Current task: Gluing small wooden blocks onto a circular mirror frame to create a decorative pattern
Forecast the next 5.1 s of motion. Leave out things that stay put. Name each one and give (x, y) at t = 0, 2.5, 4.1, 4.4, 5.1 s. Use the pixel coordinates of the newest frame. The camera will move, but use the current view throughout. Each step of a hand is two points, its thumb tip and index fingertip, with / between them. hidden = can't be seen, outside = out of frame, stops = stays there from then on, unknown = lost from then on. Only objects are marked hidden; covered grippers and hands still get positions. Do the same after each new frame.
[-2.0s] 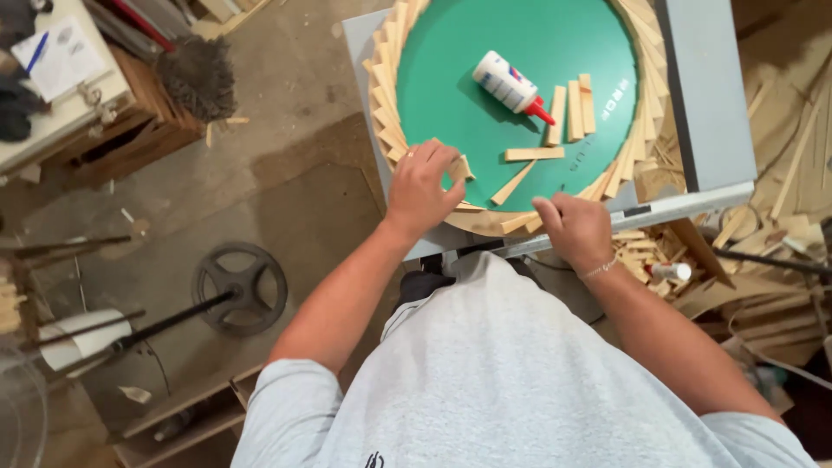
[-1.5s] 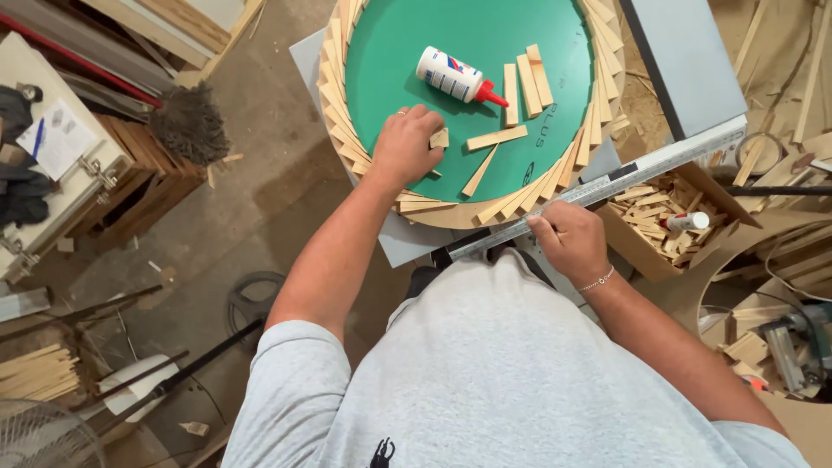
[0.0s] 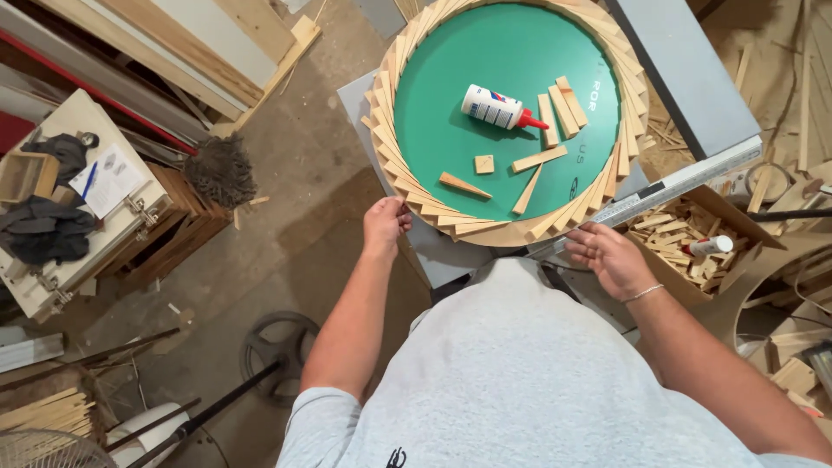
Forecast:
right hand: (587, 241)/(580, 224) (729, 363)/(710, 368) outside outside (818, 13)/(791, 20)

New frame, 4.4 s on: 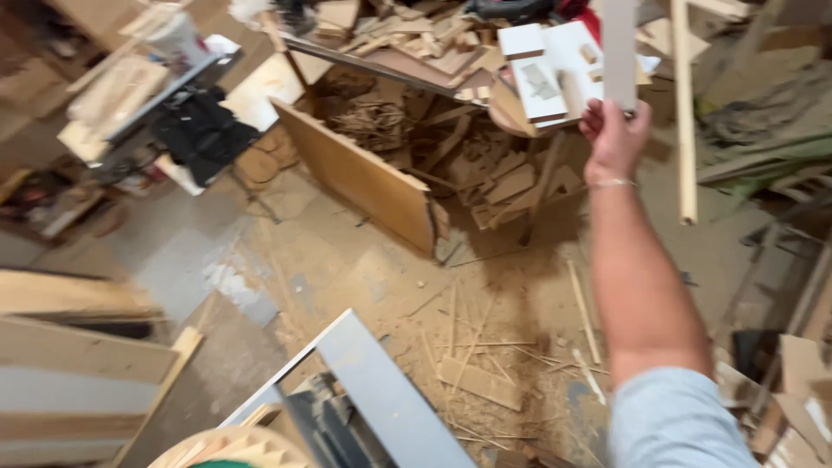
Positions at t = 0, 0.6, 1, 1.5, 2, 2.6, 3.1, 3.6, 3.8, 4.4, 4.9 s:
long flat gray-beige board: (619, 52) (394, 423) outside outside outside outside outside outside outside outside outside
right hand: (609, 104)/(621, 106) outside outside outside outside outside outside outside outside outside outside

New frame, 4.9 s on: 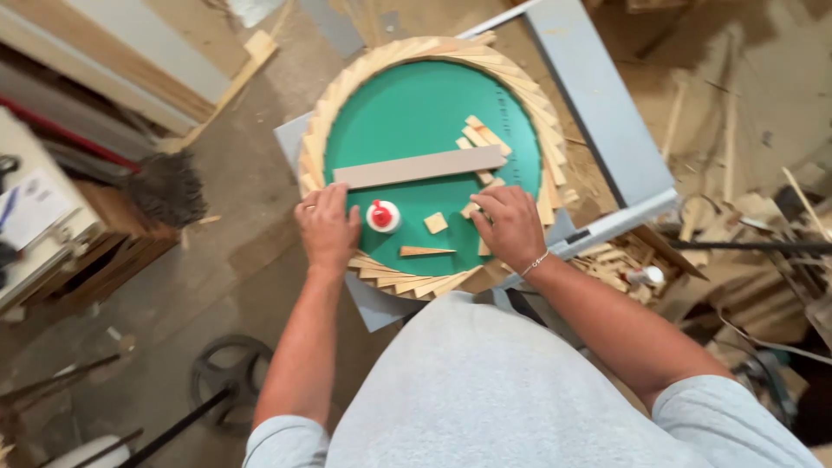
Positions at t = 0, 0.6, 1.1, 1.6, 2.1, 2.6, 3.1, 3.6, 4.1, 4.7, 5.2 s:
left hand: (354, 210)/(347, 187) (353, 211)/(346, 189) (386, 192)/(381, 155) (390, 192)/(389, 160) stops
right hand: (472, 214)/(472, 200) (559, 217)/(566, 200) (557, 221)/(558, 207) (557, 217)/(559, 203) (554, 214)/(559, 200) (552, 201)/(558, 197) (558, 193)/(558, 196) stops

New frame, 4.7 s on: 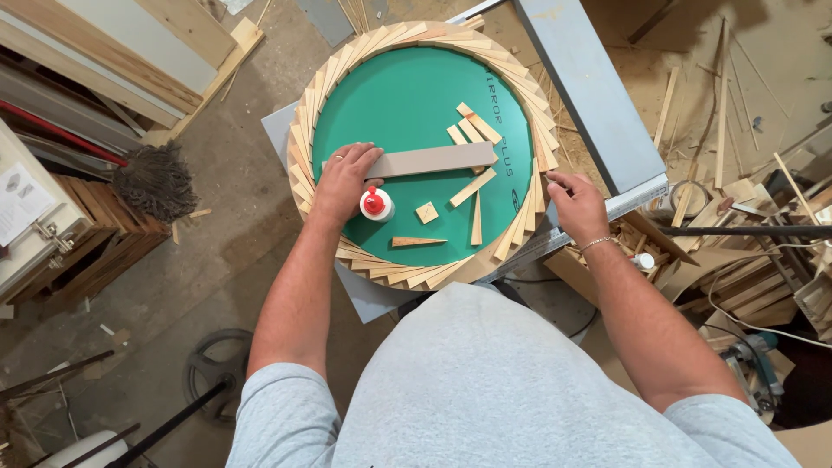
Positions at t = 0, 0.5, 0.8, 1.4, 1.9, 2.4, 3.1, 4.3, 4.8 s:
long flat gray-beige board: (412, 162) (411, 162) (406, 119) (460, 200) (427, 180) (419, 180) stops
left hand: (380, 185)/(380, 153) (377, 185)/(379, 153) (364, 156)/(354, 126) (468, 278)/(427, 243) (433, 262)/(434, 256) (432, 248)/(435, 246) (429, 249)/(428, 255) (430, 254)/(421, 251) (421, 247)/(416, 245)
right hand: (551, 185)/(549, 174) (552, 188)/(549, 178) (572, 189)/(567, 184) (447, 254)/(449, 258) (438, 186)/(437, 185) (431, 183)/(433, 178) (442, 223)/(444, 220) (440, 228)/(445, 220) (444, 247)/(453, 240)

